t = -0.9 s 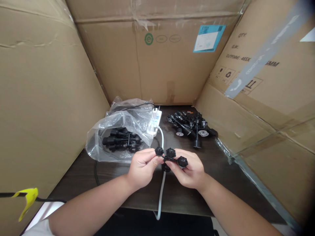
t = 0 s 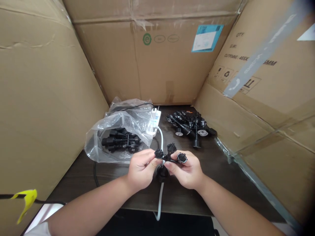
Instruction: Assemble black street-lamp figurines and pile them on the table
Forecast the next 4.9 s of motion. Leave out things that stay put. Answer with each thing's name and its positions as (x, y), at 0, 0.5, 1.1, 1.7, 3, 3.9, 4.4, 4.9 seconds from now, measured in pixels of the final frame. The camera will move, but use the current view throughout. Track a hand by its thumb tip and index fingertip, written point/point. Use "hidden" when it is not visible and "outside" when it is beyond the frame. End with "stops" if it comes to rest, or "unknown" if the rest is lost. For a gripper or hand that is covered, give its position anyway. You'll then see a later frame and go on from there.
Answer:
black three-headed street-lamp figurine: (168, 160) (168, 160) (169, 161) (166, 163) (163, 157) (160, 155) (138, 145) (127, 135)
left hand: (162, 158)/(162, 167) (161, 159)/(163, 167) (160, 159)/(163, 165) (168, 165)/(169, 156) (165, 159)/(164, 159) (163, 158)/(164, 156) (130, 147)/(138, 141) (117, 133)/(126, 126)
right hand: (166, 162)/(170, 167) (165, 163)/(168, 168) (168, 162)/(168, 165) (171, 164)/(168, 169) (169, 162)/(169, 161) (171, 161)/(167, 158) (178, 148)/(178, 144) (188, 131)/(186, 129)

